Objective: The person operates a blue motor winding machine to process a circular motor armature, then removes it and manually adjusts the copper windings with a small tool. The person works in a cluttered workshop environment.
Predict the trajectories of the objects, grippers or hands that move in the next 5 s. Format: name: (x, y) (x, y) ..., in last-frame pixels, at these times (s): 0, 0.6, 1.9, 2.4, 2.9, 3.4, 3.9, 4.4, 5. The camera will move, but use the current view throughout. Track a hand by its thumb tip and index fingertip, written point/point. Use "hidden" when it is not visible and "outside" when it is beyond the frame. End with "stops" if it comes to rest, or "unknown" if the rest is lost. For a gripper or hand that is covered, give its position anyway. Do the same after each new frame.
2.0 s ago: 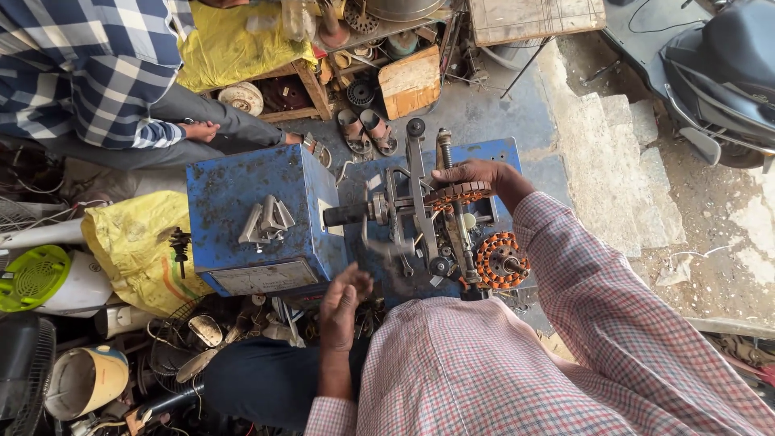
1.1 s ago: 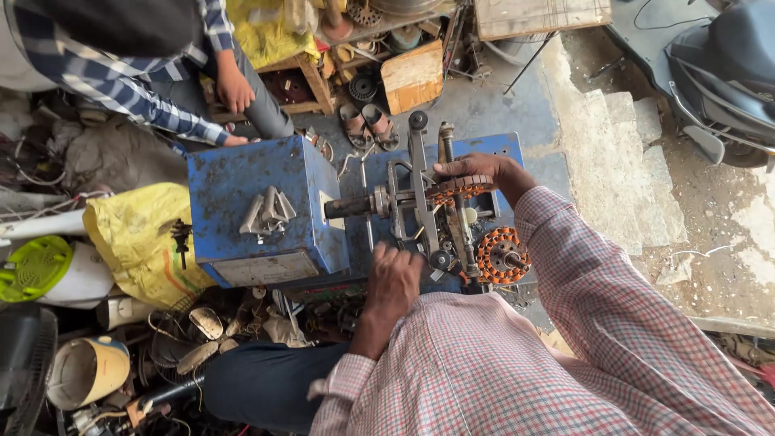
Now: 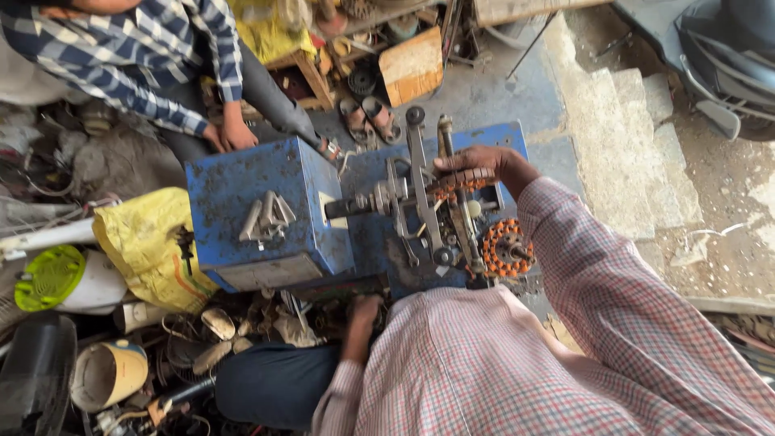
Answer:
copper-wound circular motor armature: (461, 182) (464, 176) (454, 179) (457, 181) (457, 178) (474, 171) stops
bent metal winding arm: (380, 203) (380, 203) (370, 190) (393, 249) (364, 211) (368, 213) (367, 220) (369, 215) (367, 207)
left hand: (381, 288)/(384, 289) (375, 277)/(378, 278) (415, 212)/(412, 211) (395, 164)/(376, 137) (388, 265)/(382, 258) (403, 238)/(395, 232) (399, 243)/(397, 231) (404, 250)/(402, 234) (394, 232)/(397, 230)
right hand: (437, 162)/(436, 181) (437, 159)/(434, 180) (429, 160)/(428, 176) (434, 160)/(426, 176) (442, 137)/(443, 141) (412, 192)/(410, 176) (402, 199)/(399, 178) (409, 201)/(410, 199) (404, 199)/(405, 183)

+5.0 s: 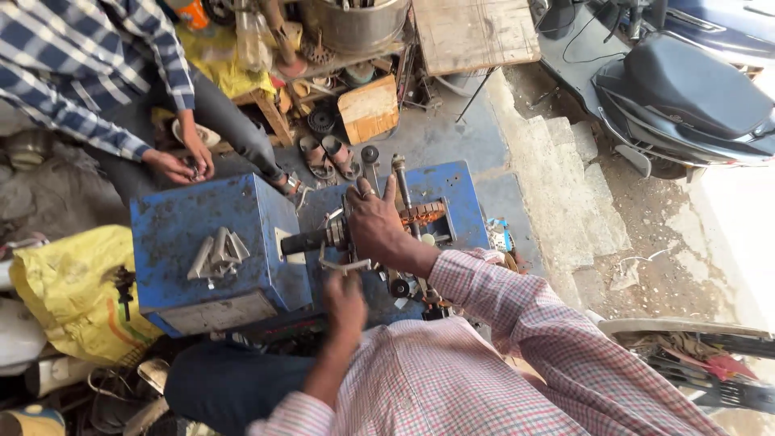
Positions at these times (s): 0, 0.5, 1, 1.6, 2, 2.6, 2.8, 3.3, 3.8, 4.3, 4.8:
left hand: (352, 272)/(355, 270) (365, 302)/(364, 279) (313, 293)/(298, 270) (320, 271)/(311, 255) (376, 295)/(358, 292) (380, 315)/(379, 308) (381, 318)/(380, 304) (331, 322)/(332, 318) (326, 325)/(327, 318) (325, 328)/(329, 320) (126, 329)/(128, 329)
right hand: (358, 241)/(359, 225) (375, 223)/(374, 207) (404, 193)/(396, 205) (390, 205)/(392, 219) stops

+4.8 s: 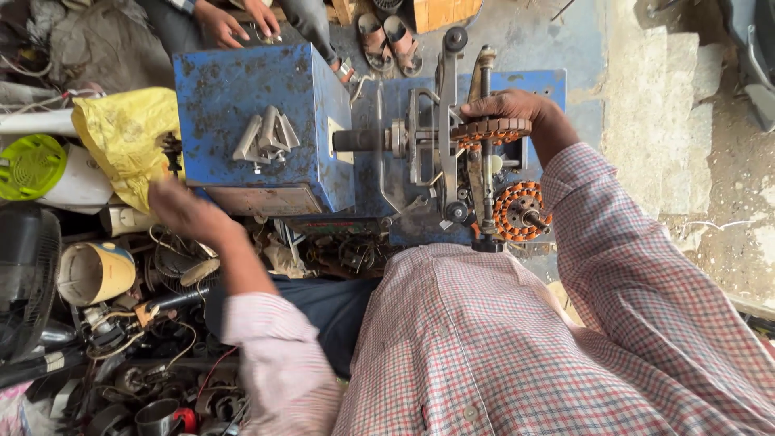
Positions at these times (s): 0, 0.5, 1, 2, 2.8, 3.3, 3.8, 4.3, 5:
left hand: (179, 181)/(180, 182) (186, 127)/(186, 130) (186, 122)/(186, 126) (185, 125)/(181, 125) (183, 126)/(174, 124) (184, 121)/(185, 123) (186, 127)/(174, 121) (186, 123)/(186, 122) (189, 124)/(186, 129)

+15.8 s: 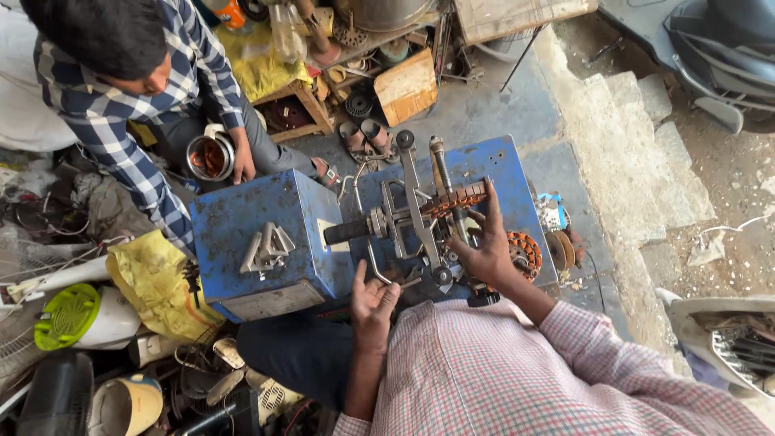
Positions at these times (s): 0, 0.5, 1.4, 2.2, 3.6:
copper-wound circular motor armature: (454, 200) (452, 186) (452, 187) (446, 189) (474, 188)
bent metal winding arm: (366, 236) (363, 218) (360, 210) (363, 217) (363, 217)
left hand: (395, 284)/(363, 253) (423, 277)/(415, 249) (418, 243)/(407, 246) (475, 249)/(470, 235) (465, 238)/(456, 244)
right hand: (449, 240)/(494, 180) (449, 224)/(491, 170) (456, 206)/(453, 193) (445, 199)/(482, 171) (498, 173)/(488, 182)

